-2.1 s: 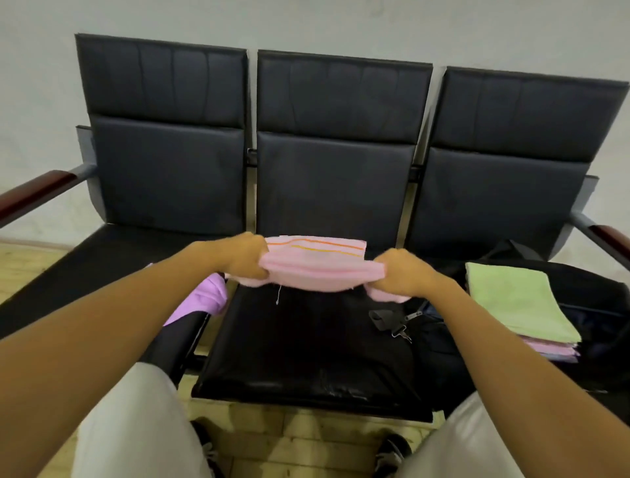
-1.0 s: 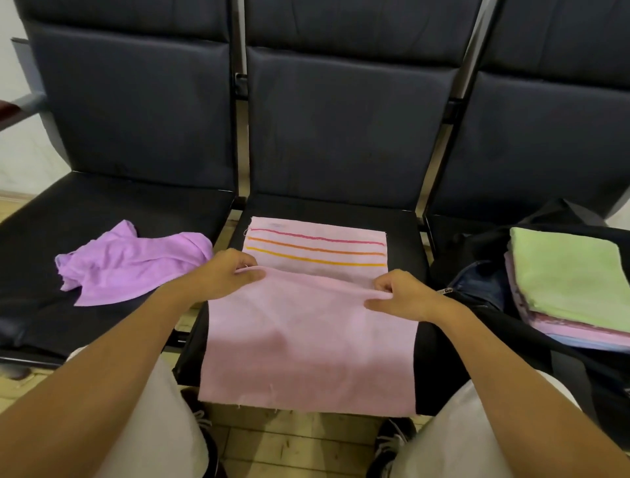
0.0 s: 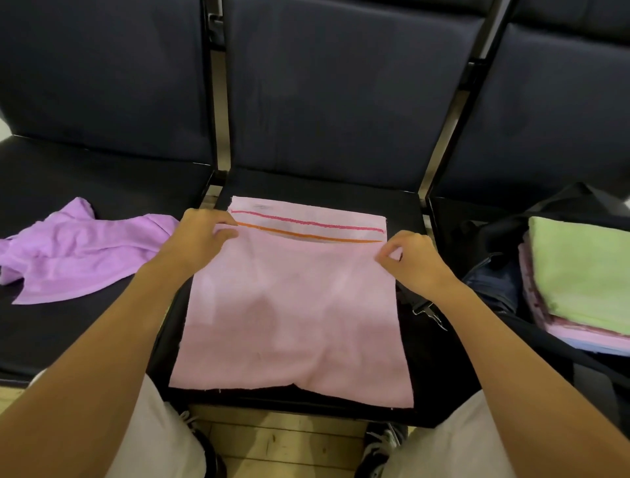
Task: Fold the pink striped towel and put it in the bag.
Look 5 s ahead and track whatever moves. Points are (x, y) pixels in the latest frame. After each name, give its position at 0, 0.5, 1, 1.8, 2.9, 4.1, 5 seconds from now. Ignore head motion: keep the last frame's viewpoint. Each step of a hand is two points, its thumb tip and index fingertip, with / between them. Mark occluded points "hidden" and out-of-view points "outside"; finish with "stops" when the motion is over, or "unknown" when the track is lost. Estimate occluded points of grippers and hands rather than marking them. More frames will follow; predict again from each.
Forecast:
pink striped towel: (299, 304) (303, 286) (302, 288) (295, 302) (291, 298) (300, 282) (317, 213)
left hand: (235, 230)/(235, 221) (232, 207)/(231, 203) (238, 268)/(240, 271) (228, 236)/(226, 237) (212, 232)/(216, 230) (212, 220)/(218, 220) (217, 149)/(218, 145)
right hand: (376, 256)/(378, 261) (388, 233)/(389, 228) (376, 285)/(376, 288) (374, 252)/(377, 255) (369, 243)/(376, 247) (381, 209)/(386, 208) (444, 169)/(451, 169)

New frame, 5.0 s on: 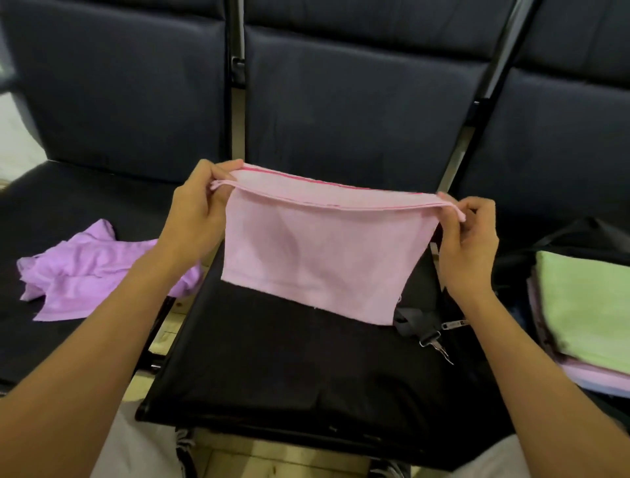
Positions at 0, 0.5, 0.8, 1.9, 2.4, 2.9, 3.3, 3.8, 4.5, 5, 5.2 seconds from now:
pink striped towel: (325, 244) (346, 235) (336, 296) (314, 321) (318, 276) (324, 290) (325, 302) (328, 306) (329, 307) (333, 301) (335, 301)
left hand: (235, 185)/(237, 181) (187, 161)/(194, 145) (191, 169)/(191, 163) (180, 173)/(180, 169) (216, 191)/(214, 190) (280, 217)/(278, 214) (323, 237)/(320, 234) (336, 244)/(337, 242) (337, 243)/(348, 251) (333, 246)/(343, 231) (330, 266)/(324, 238)
right hand: (447, 206)/(454, 206) (510, 208)/(493, 207) (511, 216)/(500, 239) (458, 215)/(452, 247) (435, 215)/(425, 246) (384, 227)/(377, 249) (339, 243)/(328, 256) (338, 248)/(328, 251) (332, 258)/(341, 279) (370, 248)/(354, 244) (377, 241)/(361, 237)

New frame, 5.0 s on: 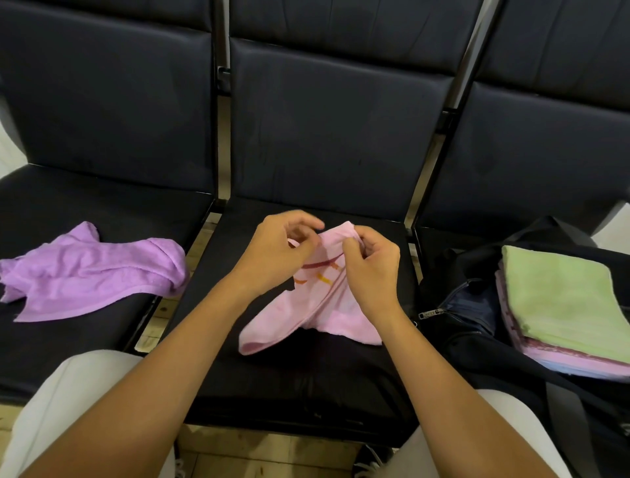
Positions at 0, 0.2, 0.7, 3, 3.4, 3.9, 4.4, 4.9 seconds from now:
pink striped towel: (317, 291) (319, 291) (329, 292) (281, 294) (325, 275) (310, 281) (325, 266) (331, 266)
left hand: (316, 239)/(325, 225) (314, 258)/(308, 232) (304, 266)/(301, 257) (252, 203)/(266, 214) (300, 235)/(303, 228) (293, 241)/(294, 234) (291, 231)/(301, 226) (282, 224)/(293, 201)
right hand: (351, 241)/(336, 237) (357, 234)/(342, 231) (379, 224)/(363, 223) (307, 251)/(297, 236) (345, 227)/(333, 224) (350, 250)/(342, 238) (366, 248)/(352, 234) (382, 236)/(373, 219)

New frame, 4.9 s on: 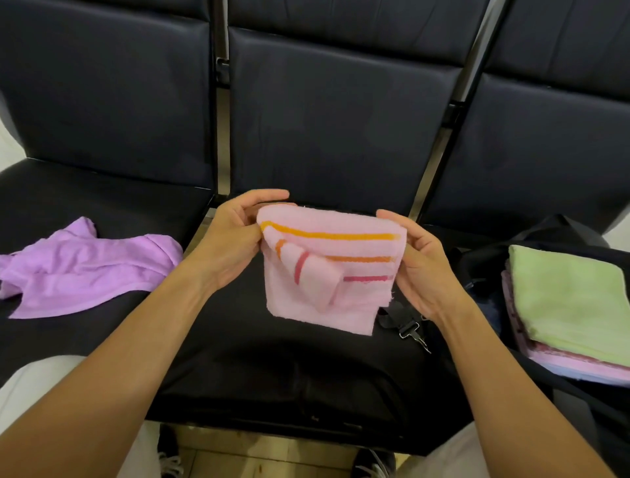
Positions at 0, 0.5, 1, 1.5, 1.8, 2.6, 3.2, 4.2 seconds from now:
pink striped towel: (330, 266) (321, 266) (322, 264) (326, 267) (325, 283) (327, 277) (331, 256) (336, 258)
left hand: (279, 222)/(291, 198) (279, 220)/(285, 215) (271, 213)/(285, 200) (281, 222)/(286, 197) (274, 228)/(284, 205) (274, 251)/(282, 230) (279, 204)/(281, 192) (303, 233)/(305, 223)
right hand: (383, 234)/(374, 217) (372, 244)/(366, 229) (374, 249)/(369, 235) (370, 255)/(372, 243) (372, 257)/(369, 244) (373, 253)/(365, 239) (384, 231)/(358, 229) (375, 236)/(365, 232)

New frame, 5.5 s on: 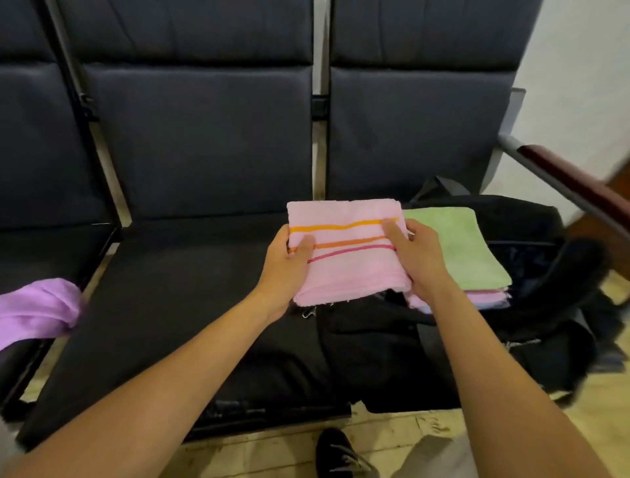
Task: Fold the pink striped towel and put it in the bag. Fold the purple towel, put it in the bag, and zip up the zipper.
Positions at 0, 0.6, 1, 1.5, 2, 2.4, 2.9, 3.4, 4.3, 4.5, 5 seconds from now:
pink striped towel: (348, 248) (437, 240) (439, 239) (444, 243) (443, 246) (430, 244) stops
purple towel: (37, 310) (37, 310) (37, 310) (37, 310) (37, 310) (37, 310) (37, 310) (37, 310) outside outside outside
left hand: (310, 233)/(312, 224) (400, 224)/(397, 214) (405, 233)/(392, 220) (428, 243)/(420, 218) (429, 252)/(421, 227) (351, 225)/(354, 239) (232, 241)/(238, 253) (69, 294)/(65, 311) outside outside outside
right hand: (389, 220)/(383, 235) (482, 227)/(476, 213) (492, 225)/(486, 219) (440, 233)/(436, 221) (442, 234)/(447, 221) (378, 229)/(375, 235) (260, 240)/(260, 252) (131, 270)/(127, 289) outside (1, 357)/outside outside/(11, 306)

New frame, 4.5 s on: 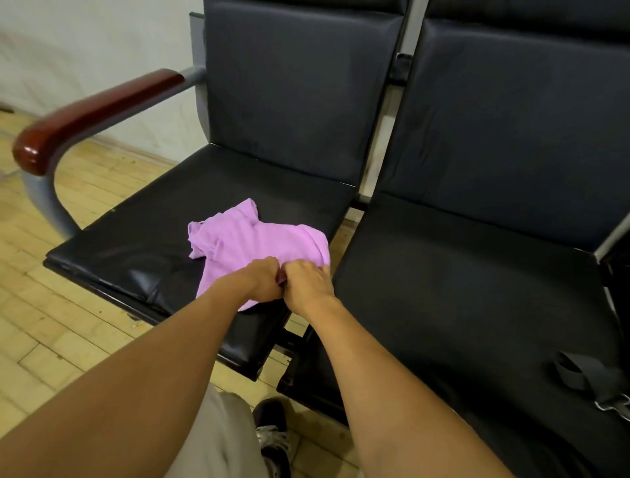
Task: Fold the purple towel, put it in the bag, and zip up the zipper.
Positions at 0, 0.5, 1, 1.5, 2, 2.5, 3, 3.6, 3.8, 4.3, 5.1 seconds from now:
purple towel: (254, 248) (274, 252) (308, 271) (416, 295) (437, 265) (507, 199) (541, 225) (527, 273) (468, 294) (516, 184) (448, 308)
left hand: (283, 285)/(278, 272) (313, 235)/(321, 243) (420, 298)/(412, 292) (500, 273)/(538, 283) (527, 245)/(530, 266) outside unknown
right hand: (291, 285)/(285, 277) (332, 232)/(331, 252) (440, 290)/(442, 288) outside/(622, 296) outside unknown

